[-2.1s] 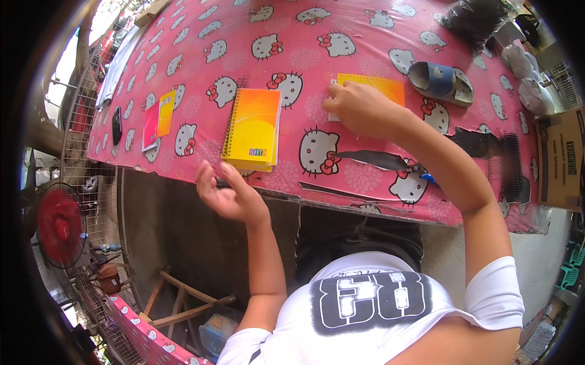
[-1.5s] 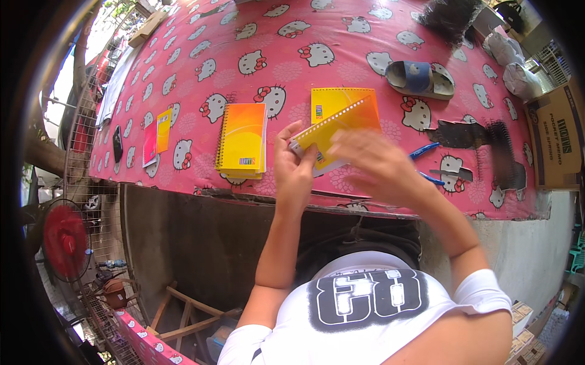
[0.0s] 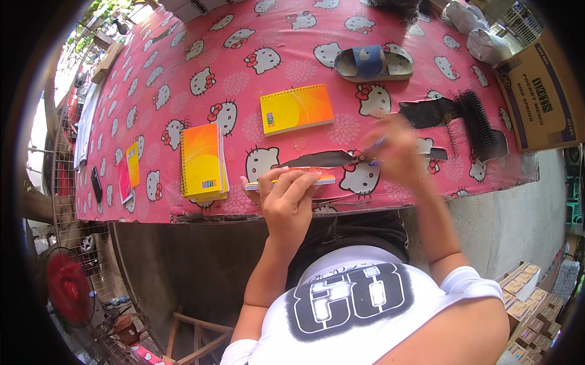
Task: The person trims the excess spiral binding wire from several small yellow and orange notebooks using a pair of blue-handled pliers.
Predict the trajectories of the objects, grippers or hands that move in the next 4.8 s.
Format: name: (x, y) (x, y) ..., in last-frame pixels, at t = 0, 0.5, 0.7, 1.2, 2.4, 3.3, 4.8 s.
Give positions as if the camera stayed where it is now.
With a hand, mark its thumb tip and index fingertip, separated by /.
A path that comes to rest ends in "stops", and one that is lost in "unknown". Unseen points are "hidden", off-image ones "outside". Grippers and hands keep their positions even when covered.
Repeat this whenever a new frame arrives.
yellow and orange notebook: (292, 180) (293, 175) (292, 176) (290, 176) (294, 179) (293, 179) (259, 166)
blue-handled pliers: (370, 153) (370, 153) (370, 153) (370, 153) (370, 153) hidden (324, 209)
blue and gray slipper: (373, 63) (373, 63) (373, 63) (373, 63) (377, 62) (384, 160) (396, 88)
black spiral binding coil: hidden (357, 168) (352, 169) (343, 172) (349, 179) hidden (262, 166)
left hand: (312, 182)/(317, 174) (324, 180)/(318, 171) (324, 182)/(318, 173) (323, 181)/(315, 170) (322, 184)/(310, 168) (312, 188)/(299, 157) (279, 188)/(263, 188)
right hand: (372, 149)/(368, 140) (363, 177)/(352, 162) (354, 175)/(345, 163) (342, 185)/(341, 168) (392, 76)/(396, 56) (353, 160)/(344, 138) (332, 216)/(331, 178)

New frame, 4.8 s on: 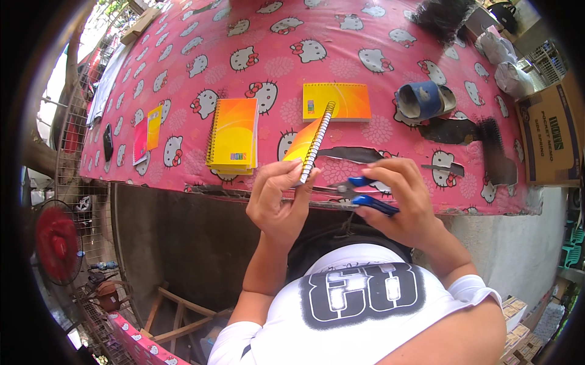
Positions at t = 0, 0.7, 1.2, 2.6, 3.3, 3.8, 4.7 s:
yellow and orange notebook: (308, 144) (278, 138) (237, 124) (218, 131) stops
yellow and orange notebook: (338, 101) (338, 101) (342, 99) (334, 145) (338, 162) stops
blue-handled pliers: (364, 194) (357, 173) (423, 145) stops
black spiral binding coil: (317, 142) (272, 130) (216, 119) (200, 127) stops
black spiral binding coil: hidden hidden hidden hidden hidden (390, 158) (377, 165)
left hand: (313, 172)/(300, 170) (261, 161)/(250, 165) (258, 141)/(236, 128) (303, 149)/(301, 131) (351, 169)/(352, 163) (356, 169)/(353, 158) (354, 170)/(350, 156)
right hand: (361, 207)/(367, 170) (358, 187)/(357, 168) (316, 123)/(303, 114) (365, 141)/(369, 117) (481, 131)/(489, 132) (405, 162)/(396, 151) (377, 177)/(376, 157)

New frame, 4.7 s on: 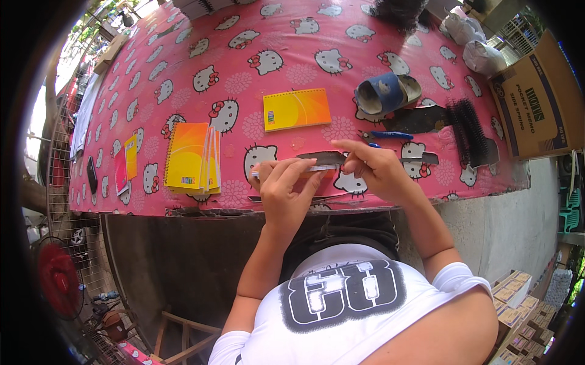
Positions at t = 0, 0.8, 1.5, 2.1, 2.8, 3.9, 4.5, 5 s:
yellow and orange notebook: (297, 172) (299, 173) (306, 171) (300, 168) (306, 172) (280, 164) (183, 151) (180, 152)
blue-handled pliers: (381, 139) (381, 139) (381, 139) (381, 139) (381, 139) (311, 211) (393, 143) (393, 143)
blue and gray slipper: (388, 94) (388, 94) (374, 144) (326, 141) (326, 114) (378, 91) stops
black spiral binding coil: (340, 167) (326, 169) (315, 167) (296, 165) (305, 164) (292, 166) (165, 155) (162, 157)
left hand: (318, 175)/(311, 162) (316, 178)/(314, 166) (316, 180)/(298, 168) (310, 173)/(290, 160) (276, 175)/(263, 155) (288, 192)/(281, 188) (169, 175)/(166, 179) (177, 199)/(162, 199)
right hand: (341, 179)/(337, 159) (334, 169)/(337, 163) (364, 141)/(360, 123) (347, 139)/(343, 118) (336, 124)/(336, 97) (327, 214)/(314, 198) (355, 125)/(357, 105) (304, 117)/(293, 96)

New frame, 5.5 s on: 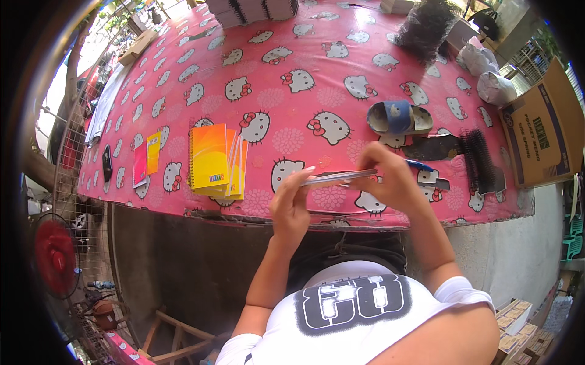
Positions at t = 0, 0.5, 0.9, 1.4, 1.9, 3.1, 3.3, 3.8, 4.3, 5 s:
yellow and orange notebook: (336, 178) (327, 192) (332, 188) (334, 190) (333, 187) (317, 186) (318, 189) (313, 186) (314, 188) (328, 185)
blue and gray slipper: (399, 119) (399, 119) (399, 119) (399, 119) (399, 119) (402, 118) (404, 104) (352, 169) (358, 160) (417, 123)
black spiral binding coil: hidden hidden hidden (389, 181) (366, 192) (363, 189) (365, 195) (336, 190) (308, 185) (330, 180)
left hand: (306, 186)/(310, 168) (327, 201)/(324, 177) (346, 194)/(346, 187) (347, 191)/(344, 187) (347, 193)/(344, 185) (326, 192)/(329, 181) (329, 197)/(328, 181) (330, 197)/(323, 173) (301, 190)/(293, 173) (298, 194)/(292, 181)
right hand: (354, 180)/(363, 164) (345, 199)/(348, 192) (460, 140)/(471, 137) (392, 188)/(390, 176) (372, 201)/(371, 191) (420, 130)/(422, 112) (417, 128)/(420, 109) (372, 168)/(372, 148) (357, 178)/(358, 153) (420, 145)/(429, 121)

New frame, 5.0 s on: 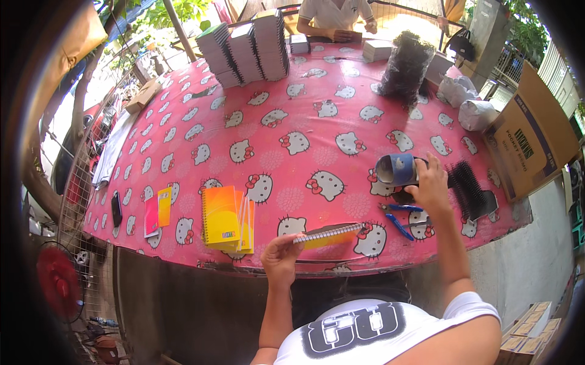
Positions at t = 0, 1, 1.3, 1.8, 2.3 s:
yellow and orange notebook: (327, 237) (323, 254) (317, 256) (223, 220) (230, 236)
black spiral binding coil: (329, 233) (325, 248) (312, 250) (206, 215) (209, 235)
stack of yellow and orange notebooks: (245, 231) (245, 231) (245, 231) (245, 231) (227, 244)
left hand: (302, 247)/(296, 236) (312, 259)/(310, 247) (309, 258)/(304, 251) (217, 240)/(201, 235) (212, 264)/(207, 262)
right hand: (408, 189)/(413, 166) (318, 252)/(320, 243) (316, 250)/(314, 245) (215, 201)/(203, 153) (214, 221)/(233, 219)

